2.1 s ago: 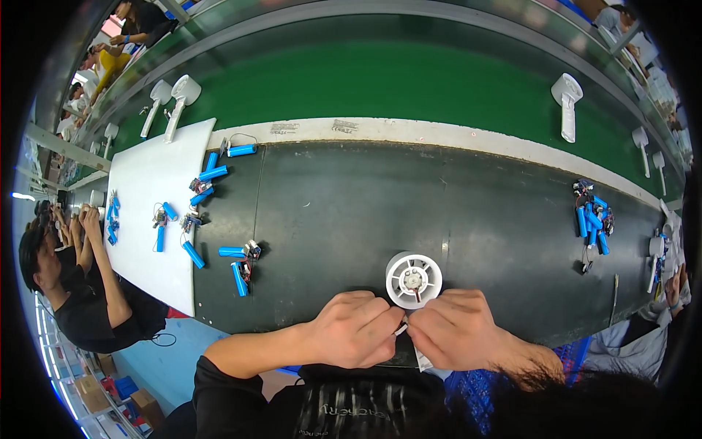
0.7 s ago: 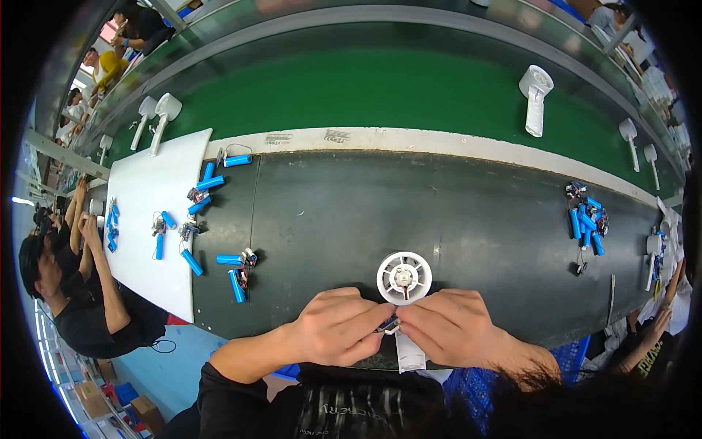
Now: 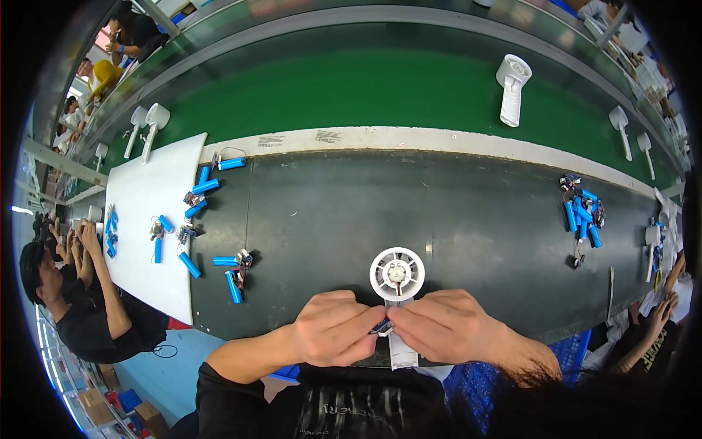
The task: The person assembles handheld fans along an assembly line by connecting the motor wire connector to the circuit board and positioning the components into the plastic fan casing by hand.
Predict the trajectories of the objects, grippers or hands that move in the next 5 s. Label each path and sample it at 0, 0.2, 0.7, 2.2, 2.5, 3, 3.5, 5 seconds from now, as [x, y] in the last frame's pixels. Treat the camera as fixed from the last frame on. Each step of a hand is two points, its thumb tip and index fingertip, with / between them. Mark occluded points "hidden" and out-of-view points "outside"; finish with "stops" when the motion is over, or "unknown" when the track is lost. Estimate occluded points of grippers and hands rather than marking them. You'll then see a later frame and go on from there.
left hand: [367, 330]/[379, 310] [366, 330]/[378, 310] [369, 334]/[380, 314] [365, 341]/[380, 325] [365, 341]/[381, 321] [364, 340]/[382, 321] [363, 335]/[379, 317] [361, 308]/[382, 299]
right hand: [403, 324]/[397, 310] [402, 325]/[396, 313] [403, 331]/[397, 323] [403, 342]/[393, 335] [401, 337]/[393, 329] [398, 338]/[393, 330] [395, 336]/[391, 326] [396, 320]/[397, 312]

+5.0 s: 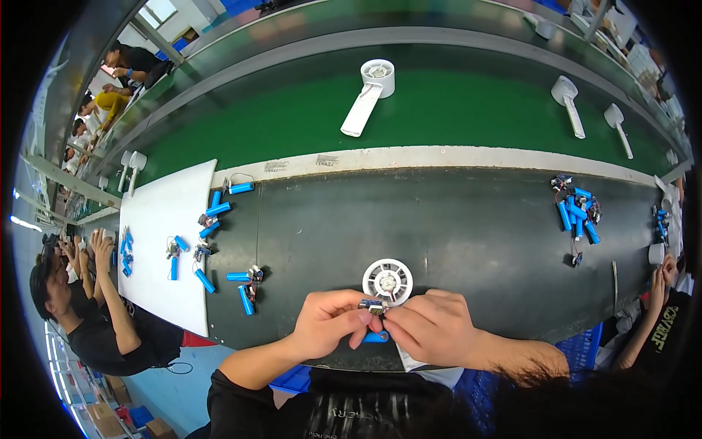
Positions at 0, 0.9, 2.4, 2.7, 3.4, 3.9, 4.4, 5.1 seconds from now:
white handheld fan casing: [392, 296] [422, 211] [229, 121] stops
circuit board with blue battery: [375, 318] [360, 251] [210, 143] stops
white handheld fan casing: [369, 94] [369, 94] [391, 212] [392, 213] [392, 213] [403, 257] [392, 258] [393, 256]
circuit board with blue battery: [246, 275] [246, 275] [246, 275] [254, 302] [318, 279] [365, 291] [369, 287] [373, 285]
left hand: [359, 314]/[379, 306] [375, 201]/[380, 210] [373, 267]/[350, 235] [248, 320]/[246, 299] [314, 294]/[295, 278] [366, 304]/[364, 288] [369, 300]/[355, 283] [373, 298]/[361, 281]
right hand: [392, 325]/[392, 317] [422, 212]/[424, 224] [395, 226]/[388, 211] [396, 221]/[397, 214] [403, 238]/[392, 217] [411, 297]/[408, 277] [403, 275]/[396, 266] [397, 271]/[393, 260]

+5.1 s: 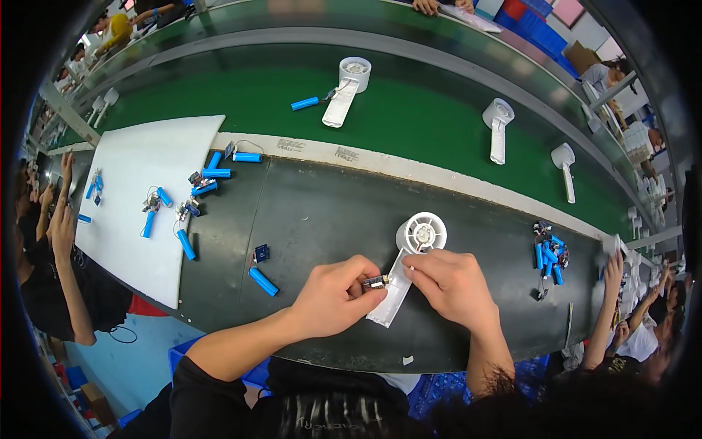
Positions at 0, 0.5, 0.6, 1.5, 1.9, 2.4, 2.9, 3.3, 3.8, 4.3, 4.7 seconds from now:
white handheld fan casing: [409, 259] [410, 255] [411, 256] [403, 270] [405, 272] [403, 274] [402, 277] [403, 282] [399, 290] [394, 285] [394, 285]
circuit board with blue battery: [375, 283] [378, 280] [378, 278] [380, 286] [387, 291] [390, 292] [385, 292] [388, 299] [385, 308] stops
left hand: [381, 295]/[372, 278] [382, 293]/[373, 276] [383, 292]/[374, 273] [386, 296]/[382, 276] [382, 298]/[387, 278] [380, 300]/[391, 280] [376, 298]/[386, 278] [378, 305]/[390, 286] [376, 314]/[386, 296] [372, 314]/[386, 290] [369, 308]/[387, 290]
right hand: [410, 273]/[408, 263] [411, 258]/[409, 253] [408, 262]/[403, 259] [399, 292]/[397, 282] [397, 292]/[401, 292] [399, 295]/[404, 294] [397, 295]/[405, 297] [398, 302]/[404, 301] [395, 310]/[402, 312] [391, 305]/[397, 294] [391, 309]/[395, 296]

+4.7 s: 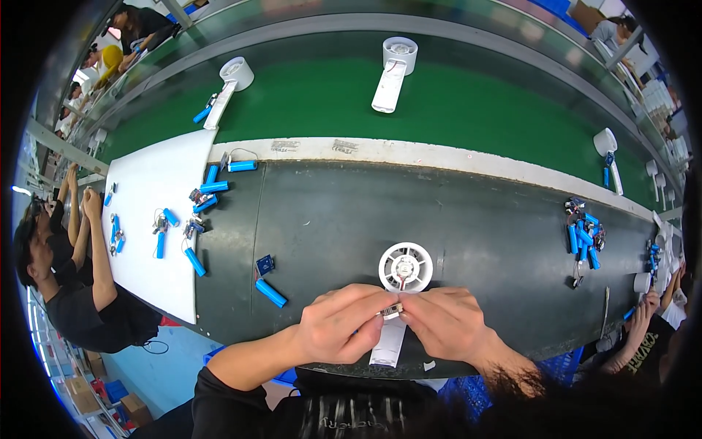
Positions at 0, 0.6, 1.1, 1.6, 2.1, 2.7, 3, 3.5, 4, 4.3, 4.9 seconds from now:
white handheld fan casing: [400, 288] [399, 302] [401, 305] [394, 302] [407, 295] [408, 290] [404, 290] [405, 289] [408, 294] [410, 288] [410, 288]
circuit board with blue battery: [391, 311] [391, 327] [395, 334] [389, 329] [399, 318] stops
left hand: [374, 315]/[391, 295] [375, 329]/[393, 309] [375, 336]/[389, 318] [376, 336]/[389, 316] [382, 326]/[399, 310] [377, 318]/[396, 299] [374, 314]/[394, 295] [373, 310]/[395, 294] [375, 316]/[396, 301] stops
right hand: [400, 314]/[401, 300] [402, 326]/[403, 317] [405, 331]/[403, 322] [401, 335]/[403, 329] [409, 320]/[410, 313] [406, 313]/[403, 294] [407, 310]/[406, 293] [410, 307]/[409, 298] [406, 316]/[412, 313] [408, 314]/[410, 302] [408, 318]/[409, 304]

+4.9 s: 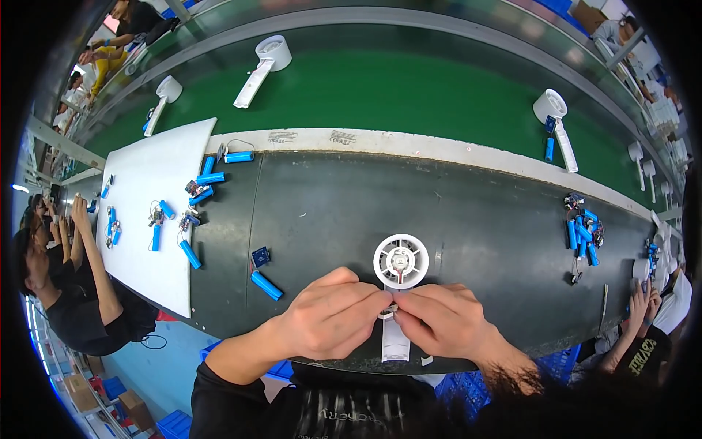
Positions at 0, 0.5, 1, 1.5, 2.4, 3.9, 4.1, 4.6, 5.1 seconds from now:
white handheld fan casing: [399, 283] [402, 284] [403, 285] [403, 287] [401, 300] [409, 289] [396, 288] [396, 293] [393, 296]
circuit board with blue battery: [388, 311] [390, 311] [393, 320] [392, 322] [389, 330] [399, 287] [391, 301] [387, 308] [386, 315]
left hand: [366, 308]/[385, 296] [365, 308]/[386, 295] [370, 318]/[388, 304] [369, 322]/[388, 307] [368, 329]/[389, 315] [382, 294]/[394, 277] [383, 316]/[392, 291] [367, 309]/[383, 290] [363, 315]/[380, 297]
right hand: [397, 313]/[398, 300] [402, 309]/[400, 298] [401, 317]/[404, 310] [409, 318]/[406, 316] [403, 335]/[406, 326] [404, 297]/[412, 295] [403, 302]/[407, 298] [395, 312]/[401, 308] [394, 316]/[398, 313]

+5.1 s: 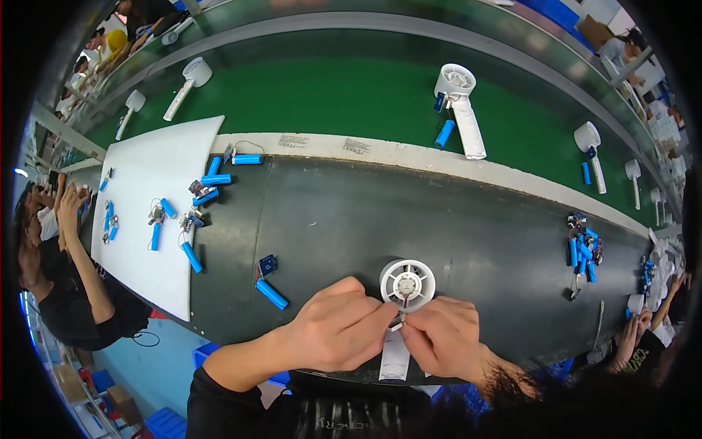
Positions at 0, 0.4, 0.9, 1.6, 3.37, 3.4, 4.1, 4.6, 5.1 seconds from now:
white handheld fan casing: [404, 306] [408, 301] [403, 305] [403, 308] [404, 307] [404, 308] [393, 306] [393, 309] [395, 318]
circuit board with blue battery: [396, 325] [398, 319] [398, 328] [398, 334] [392, 320] [392, 321] [356, 335] [363, 323] [375, 330]
left hand: [373, 325]/[392, 307] [378, 326]/[402, 302] [372, 325]/[398, 308] [375, 335]/[402, 314] [372, 322]/[391, 305] [372, 323]/[391, 305] [359, 342]/[360, 327] [358, 328]/[360, 316] [364, 327]/[370, 323]
right hand: [403, 326]/[409, 323] [405, 320]/[412, 315] [405, 326]/[411, 322] [404, 331]/[411, 327] [403, 324]/[409, 307] [401, 323]/[407, 308] [383, 340]/[387, 333] [388, 338]/[391, 336] [390, 341]/[394, 341]

